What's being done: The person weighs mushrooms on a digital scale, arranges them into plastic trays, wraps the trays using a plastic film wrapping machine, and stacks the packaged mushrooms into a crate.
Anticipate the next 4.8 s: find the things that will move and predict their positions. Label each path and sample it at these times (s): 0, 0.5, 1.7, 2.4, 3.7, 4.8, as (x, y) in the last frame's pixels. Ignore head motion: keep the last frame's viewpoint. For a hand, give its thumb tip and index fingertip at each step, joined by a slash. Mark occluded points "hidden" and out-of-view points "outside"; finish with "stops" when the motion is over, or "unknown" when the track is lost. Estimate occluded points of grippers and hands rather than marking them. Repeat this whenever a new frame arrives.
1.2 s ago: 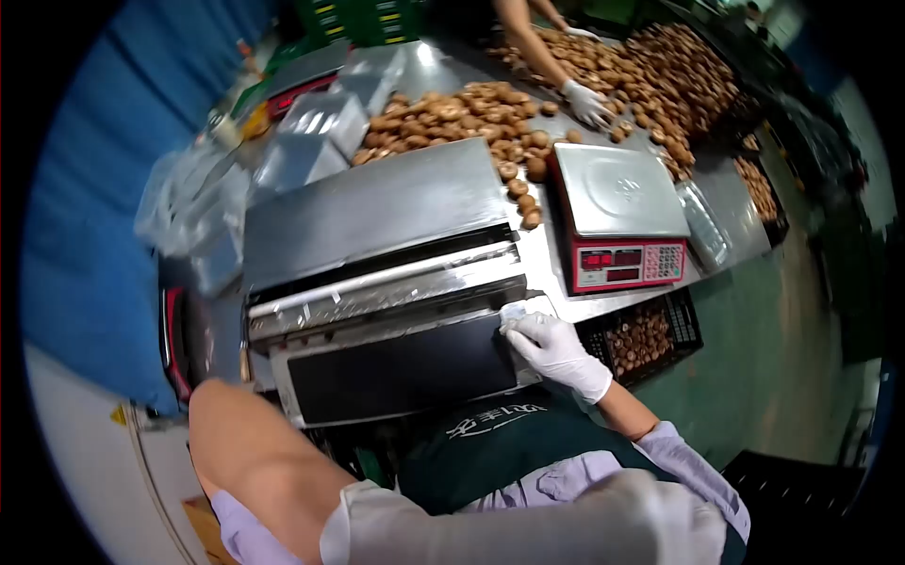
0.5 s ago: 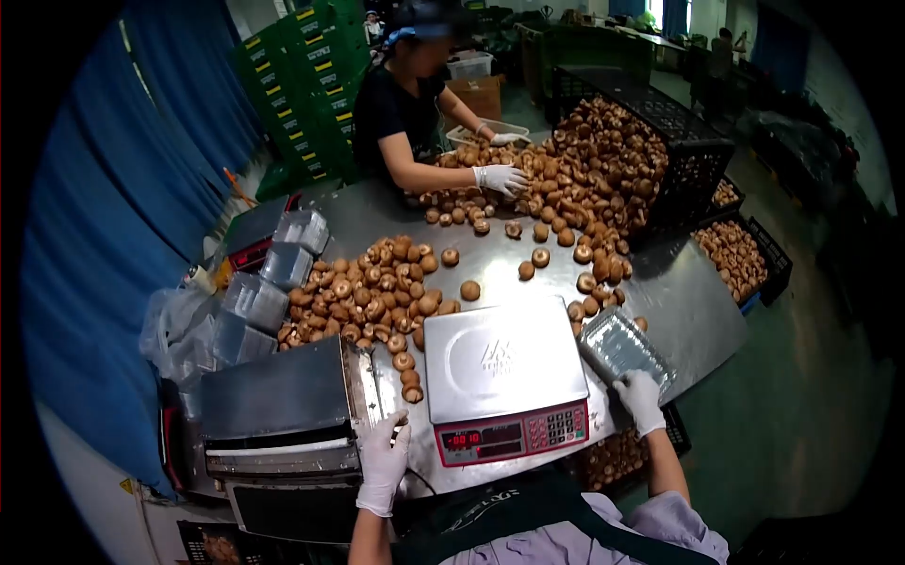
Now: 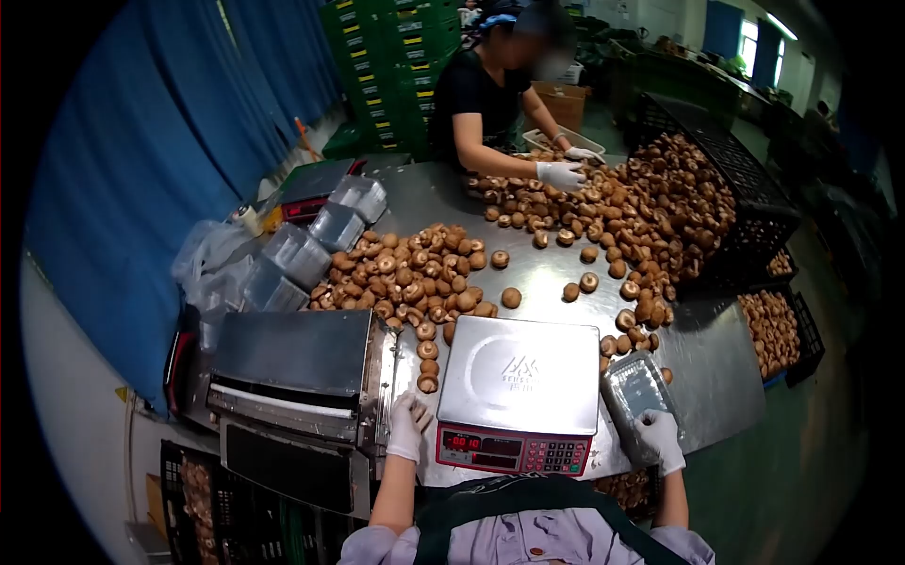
clear plastic tray: (639, 403) (525, 373) stops
handful of brown mushrooms: (443, 316) (443, 316) (446, 301) (460, 275) (535, 370) (525, 367)
left hand: (410, 396)/(410, 392) (401, 336)/(418, 342) (418, 279)/(446, 284) (435, 250)/(456, 255) (501, 380)/(490, 344) (479, 388)/(470, 360)
right hand: (637, 419)/(642, 420) (549, 402)/(552, 383) (454, 302)/(457, 275) (466, 277)/(463, 249) (557, 398)/(585, 353) (563, 371)/(581, 336)

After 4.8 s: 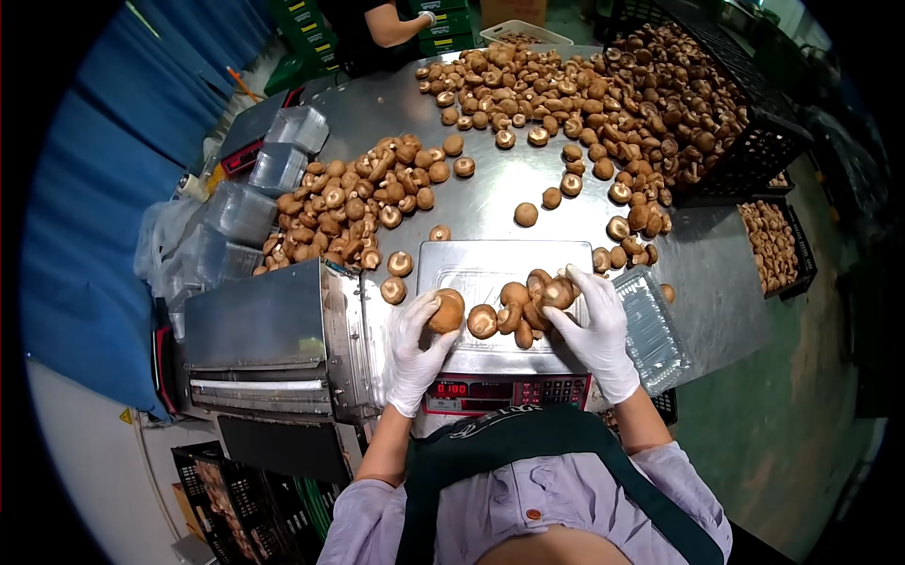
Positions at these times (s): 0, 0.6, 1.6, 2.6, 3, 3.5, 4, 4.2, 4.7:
left hand: (455, 334)/(438, 304) (450, 335)/(433, 303) (429, 309)/(418, 286) (464, 298)/(473, 273) (460, 293)/(469, 263) (457, 309)/(459, 285) (410, 318)/(408, 304) (408, 362)/(402, 347) (376, 454)/(368, 447)
right hand: (553, 308)/(572, 266) (533, 293)/(527, 262) (576, 305)/(591, 273) (561, 305)/(549, 274) (552, 304)/(540, 273) (539, 302)/(531, 273) (559, 329)/(563, 300) (520, 374)/(514, 351) (436, 485)/(421, 478)

